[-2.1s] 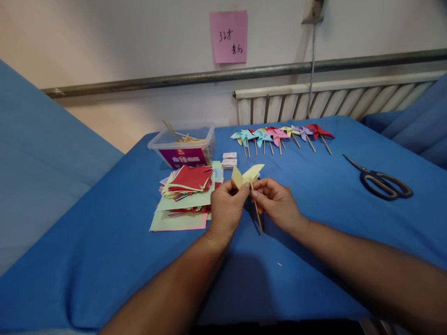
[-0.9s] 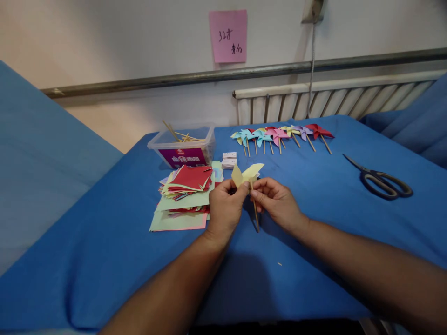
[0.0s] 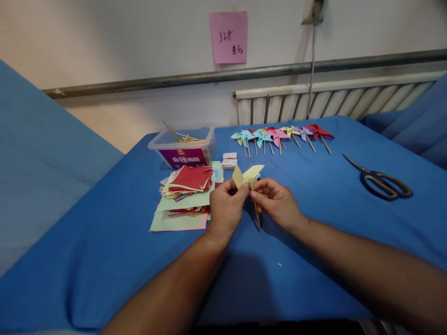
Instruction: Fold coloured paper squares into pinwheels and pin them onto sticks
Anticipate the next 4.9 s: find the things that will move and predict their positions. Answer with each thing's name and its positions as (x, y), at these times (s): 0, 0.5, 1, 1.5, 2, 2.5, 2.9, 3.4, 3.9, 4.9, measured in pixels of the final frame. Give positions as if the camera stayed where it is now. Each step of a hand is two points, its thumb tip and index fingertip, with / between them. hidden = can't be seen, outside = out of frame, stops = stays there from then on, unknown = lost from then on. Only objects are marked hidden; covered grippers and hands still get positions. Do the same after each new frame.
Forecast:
left hand: (249, 184)/(247, 190) (249, 184)/(246, 190) (249, 184)/(247, 192) (250, 186)/(248, 188) (251, 187)/(250, 185) (252, 187)/(255, 180) (241, 179)/(238, 173) (239, 177)/(237, 179) (248, 183)/(244, 180) (246, 183)/(241, 184)
right hand: (249, 193)/(256, 192) (249, 193)/(256, 192) (249, 194)/(256, 194) (249, 195)/(256, 196) (249, 191)/(257, 193) (251, 185)/(258, 191) (252, 184)/(253, 189) (249, 193)/(246, 193) (248, 195)/(250, 197) (244, 202)/(245, 198)

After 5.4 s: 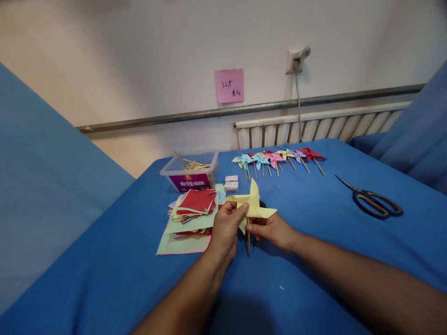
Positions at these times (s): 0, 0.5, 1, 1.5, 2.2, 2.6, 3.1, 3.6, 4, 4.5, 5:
yellow paper pinwheel on a wooden stick: (251, 207) (249, 207) (246, 206) (249, 207) (249, 207) (249, 207) (249, 206) (251, 207) (255, 213) stops
left hand: (249, 205)/(244, 205) (247, 204)/(244, 203) (245, 202)/(246, 197) (249, 204)/(252, 201) (249, 206)/(252, 203) (249, 204)/(252, 201) (250, 204)/(250, 202) (251, 206)/(252, 200) (255, 210)/(258, 201) (259, 213)/(261, 205) (257, 210)/(257, 204)
right hand: (245, 228)/(247, 223) (249, 219)/(254, 209) (254, 212)/(258, 199) (255, 209)/(258, 203) (258, 207)/(256, 209) (263, 200)/(259, 206) (260, 201)/(259, 204) (263, 198)/(261, 205) (269, 201)/(255, 202) (262, 204)/(260, 206) (264, 205)/(257, 204)

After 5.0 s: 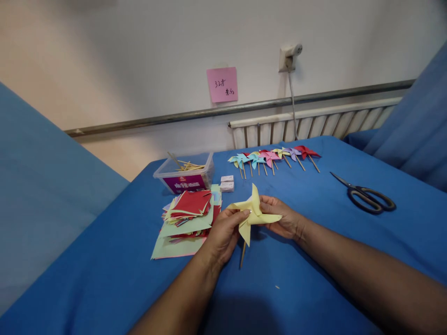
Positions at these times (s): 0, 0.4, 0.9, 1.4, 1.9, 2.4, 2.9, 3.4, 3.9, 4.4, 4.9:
yellow paper pinwheel on a wooden stick: (252, 214) (252, 215) (255, 218) (251, 212) (251, 212) (251, 207) stops
left hand: (251, 211)/(252, 204) (253, 211)/(255, 205) (256, 214)/(260, 207) (252, 210)/(252, 204) (252, 209)/(251, 203) (246, 205)/(250, 207) (247, 206)/(247, 208) (249, 207)/(249, 210) (256, 214)/(249, 216) (253, 211)/(247, 211) (248, 206)/(248, 207)
right hand: (259, 205)/(252, 205) (256, 206)/(253, 207) (259, 205)/(253, 203) (259, 201)/(254, 202) (263, 194)/(254, 204) (252, 206)/(248, 201) stops

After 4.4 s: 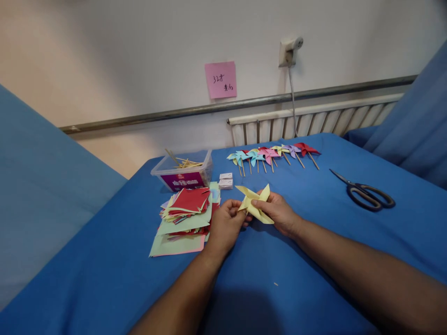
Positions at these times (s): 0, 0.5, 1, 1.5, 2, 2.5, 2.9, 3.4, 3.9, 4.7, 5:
left hand: (251, 208)/(245, 208) (247, 204)/(247, 205) (248, 204)/(246, 204) (250, 210)/(247, 197) (243, 209)/(246, 202) stops

